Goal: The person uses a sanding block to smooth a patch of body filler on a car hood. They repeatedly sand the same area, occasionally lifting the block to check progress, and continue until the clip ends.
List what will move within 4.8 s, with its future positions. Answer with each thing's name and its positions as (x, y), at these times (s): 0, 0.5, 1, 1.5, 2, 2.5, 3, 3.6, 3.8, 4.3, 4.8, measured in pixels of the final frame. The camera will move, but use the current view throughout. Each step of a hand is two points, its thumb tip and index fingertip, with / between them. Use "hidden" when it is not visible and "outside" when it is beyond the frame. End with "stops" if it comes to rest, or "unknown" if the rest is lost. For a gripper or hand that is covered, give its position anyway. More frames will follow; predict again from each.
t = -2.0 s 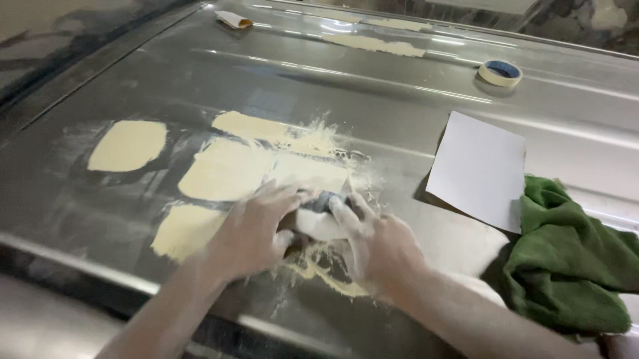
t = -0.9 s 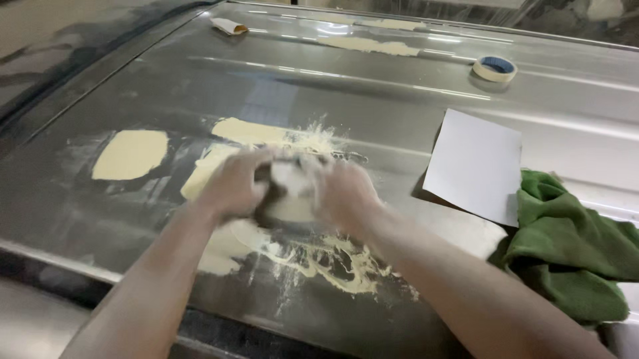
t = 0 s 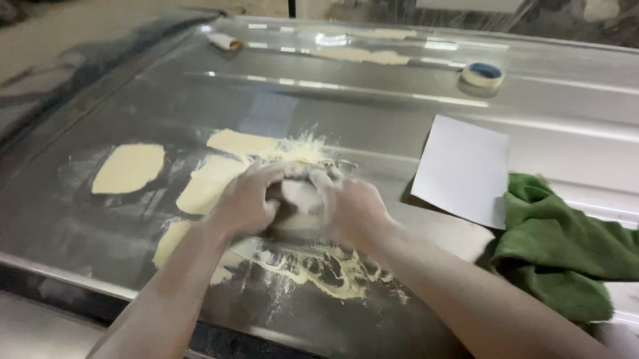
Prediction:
sanding block wrapped in white sandpaper: (299, 189) (305, 178) (300, 179) (305, 190) (300, 210) (299, 225) (297, 227) (338, 121) (343, 115) (339, 123) (274, 198)
left hand: (269, 206)/(289, 176) (276, 192)/(293, 160) (272, 198)/(285, 171) (275, 202)/(286, 172) (269, 225)/(287, 193) (274, 231)/(296, 190) (272, 236)/(294, 195) (303, 203)/(273, 187) (362, 228)/(330, 195) (316, 212)/(283, 212) (178, 136)/(183, 131)
right hand: (331, 206)/(320, 172) (322, 211)/(321, 160) (336, 187)/(322, 158) (338, 212)/(322, 191) (324, 222)/(319, 193) (323, 236)/(321, 201) (325, 231)/(321, 186) (360, 129)/(363, 129) (370, 125)/(368, 131) (369, 129)/(364, 133) (292, 216)/(295, 175)

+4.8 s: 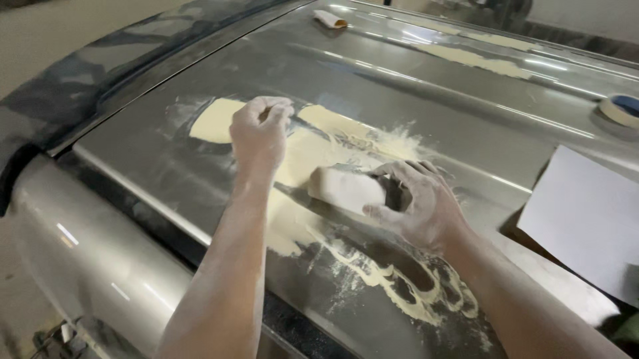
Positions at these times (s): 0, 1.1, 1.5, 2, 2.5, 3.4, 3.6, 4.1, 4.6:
sanding block wrapped in white sandpaper: (354, 190) (348, 192) (345, 194) (344, 185) (319, 138) (318, 143) (314, 150) (312, 152) (319, 144)
left hand: (282, 105)/(287, 101) (313, 98)/(309, 99) (290, 100)/(287, 100) (259, 94)/(259, 96) (270, 91)/(270, 99) (308, 103)/(309, 103) (300, 104)/(298, 108) (313, 105)/(321, 117) (284, 88)/(290, 110)
right hand: (370, 214)/(382, 173) (351, 210)/(343, 184) (338, 194)/(339, 179) (327, 178)/(336, 175) (315, 130)/(317, 126) (324, 138)/(322, 133) (316, 149)/(318, 135) (320, 151)/(314, 135) (320, 158)/(327, 129)

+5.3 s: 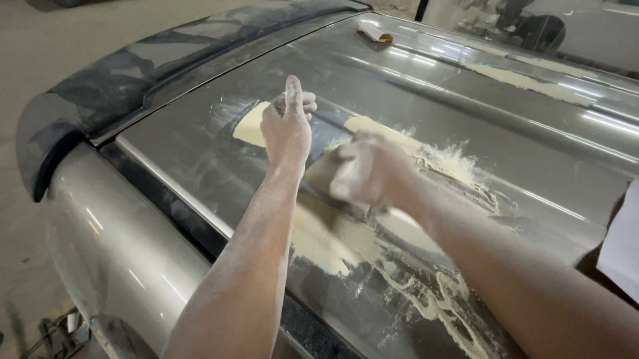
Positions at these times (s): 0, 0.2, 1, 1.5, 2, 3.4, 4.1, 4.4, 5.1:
sanding block wrapped in white sandpaper: (337, 175) (354, 156) (339, 166) (321, 178) (333, 151) (333, 151) (337, 155) (345, 162) (353, 144)
left hand: (293, 80)/(313, 102) (291, 80)/(312, 104) (286, 79)/(306, 103) (289, 80)/(310, 103) (287, 81)/(307, 103) (301, 92)/(315, 114) (293, 79)/(312, 103) (322, 87)/(330, 109) (314, 80)/(324, 103)
right hand: (345, 183)/(342, 161) (353, 171)/(352, 154) (342, 175)/(343, 150) (328, 193)/(326, 169) (337, 161)/(341, 134) (344, 170)/(340, 134) (330, 156)/(347, 135) (345, 162)/(354, 140) (342, 146)/(351, 136)

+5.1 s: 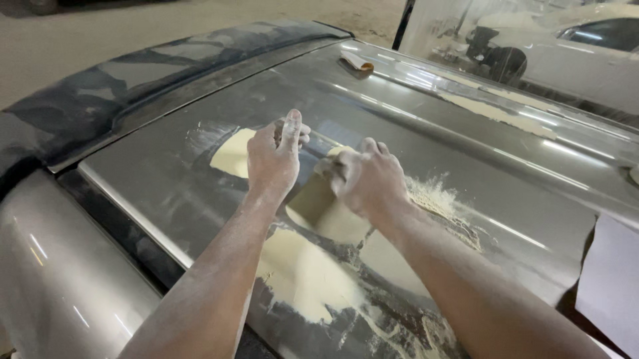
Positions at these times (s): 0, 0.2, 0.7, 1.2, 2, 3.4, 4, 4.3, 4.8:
sanding block wrapped in white sandpaper: (334, 175) (305, 212) (324, 191) (337, 174) (337, 177) (310, 216) (353, 192) (358, 195) (346, 192)
left hand: (296, 112)/(306, 133) (298, 113)/(303, 132) (298, 115)/(308, 133) (295, 114)/(305, 132) (291, 114)/(300, 134) (294, 115)/(303, 134) (335, 159)/(329, 155) (341, 187)/(331, 172) (308, 215)/(319, 200)
right hand: (323, 177)/(333, 166) (304, 204)/(316, 191) (320, 201)/(342, 186) (318, 180)/(332, 174) (330, 190)/(349, 178) (313, 211)/(322, 193) (342, 182)/(348, 162) (378, 190)/(378, 180) (353, 208)/(372, 169)

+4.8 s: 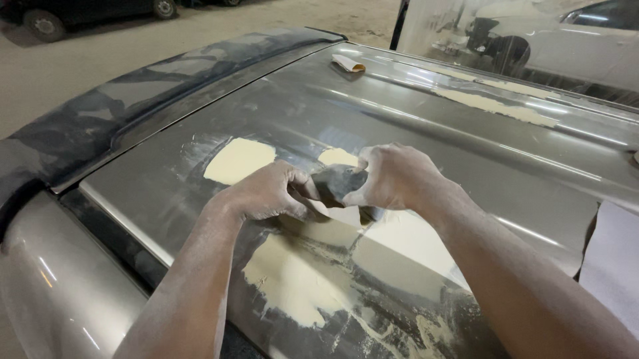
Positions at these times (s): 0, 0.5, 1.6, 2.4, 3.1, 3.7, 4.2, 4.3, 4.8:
sanding block wrapped in white sandpaper: (339, 194) (341, 196) (336, 191) (320, 213) (309, 245) (348, 196) (338, 207) (315, 235) (332, 215)
left hand: (303, 219)/(314, 204) (303, 212)/(313, 201) (320, 174)/(334, 157) (295, 146)/(305, 142) (299, 145)/(308, 146) (298, 145)/(304, 146) (306, 148)/(309, 149) (310, 151)/(315, 152) (310, 154)/(313, 156)
right hand: (347, 210)/(365, 169) (346, 213)/(366, 185) (337, 200)/(341, 189) (299, 223)/(304, 201) (313, 250)/(311, 216) (322, 217)/(326, 191) (321, 224)/(322, 194) (317, 238)/(314, 214) (326, 219)/(322, 196)

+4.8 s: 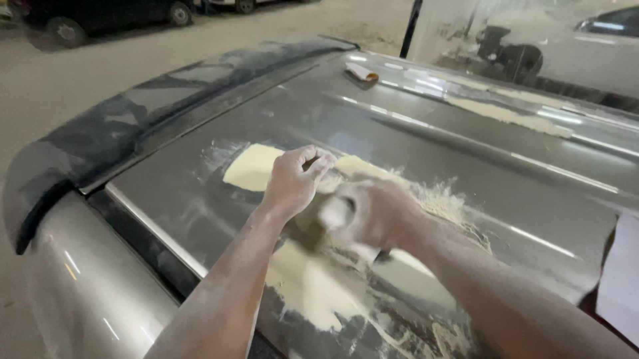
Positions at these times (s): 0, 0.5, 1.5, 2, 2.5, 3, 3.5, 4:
sanding block wrapped in white sandpaper: (346, 221) (362, 203) (334, 235) (367, 197) (365, 195) (346, 198) stops
left hand: (326, 161)/(329, 164) (320, 152)/(324, 154) (330, 162)/(333, 161) (323, 156)/(327, 157) (330, 159)/(335, 155) (342, 166)/(340, 170) (340, 167)/(334, 172) (345, 171)/(338, 173)
right hand: (341, 226)/(337, 203) (341, 223)/(350, 195) (331, 239)/(324, 222) (344, 210)/(351, 185) (353, 185)/(367, 167) (335, 211)/(343, 183) (333, 229)/(358, 195) (331, 213)/(346, 171)

